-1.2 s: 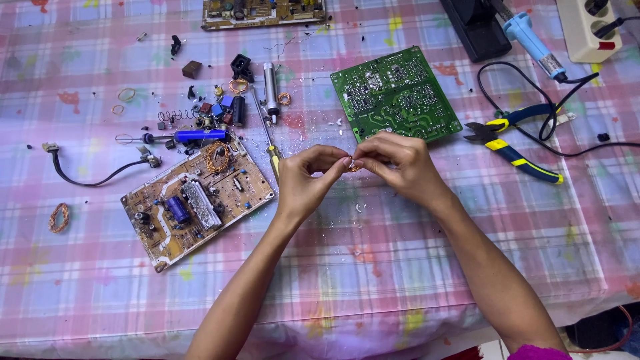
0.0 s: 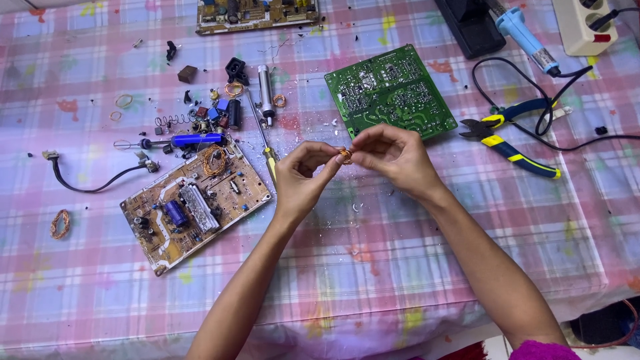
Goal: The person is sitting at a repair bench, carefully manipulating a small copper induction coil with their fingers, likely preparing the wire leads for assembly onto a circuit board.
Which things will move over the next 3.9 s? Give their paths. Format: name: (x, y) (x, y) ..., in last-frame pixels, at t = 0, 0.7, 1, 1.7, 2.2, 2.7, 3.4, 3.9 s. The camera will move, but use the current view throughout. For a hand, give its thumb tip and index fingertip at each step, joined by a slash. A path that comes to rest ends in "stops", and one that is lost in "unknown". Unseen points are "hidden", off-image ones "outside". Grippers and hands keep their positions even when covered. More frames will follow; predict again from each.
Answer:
small copper wire coil: (344, 156) (353, 169) (343, 159) (343, 165) (347, 167) (343, 166) (343, 160) (341, 159)
left hand: (343, 158)/(336, 151) (350, 164)/(347, 160) (337, 156)/(332, 149) (340, 157)/(333, 149) stops
right hand: (354, 157)/(353, 143) (352, 161)/(348, 161) (347, 162)/(340, 156) (348, 167)/(344, 161) (351, 167)/(348, 164) (350, 160)/(346, 162) (354, 153)/(349, 144) (343, 160)/(341, 149)

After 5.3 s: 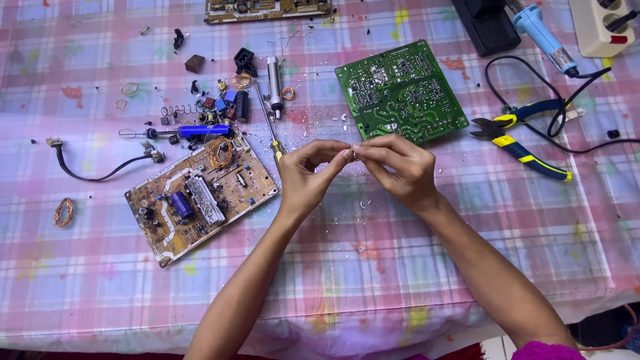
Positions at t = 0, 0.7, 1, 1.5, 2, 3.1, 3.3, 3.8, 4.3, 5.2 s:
left hand: (352, 152)/(349, 142) (356, 156)/(357, 150) (352, 152)/(353, 146) (360, 156)/(361, 149) (347, 150)/(349, 143) (342, 148)/(345, 139) (352, 155)/(353, 146) (347, 154)/(351, 149) (356, 154)/(351, 142) (347, 151)/(351, 160)
right hand: (359, 153)/(354, 153) (360, 160)/(361, 152) (358, 159)/(357, 149) (362, 156)/(362, 149) (356, 158)/(354, 146) (360, 152)/(353, 146) (354, 160)/(354, 148) (354, 154)/(350, 149) (357, 147)/(354, 140) (357, 151)/(347, 154)

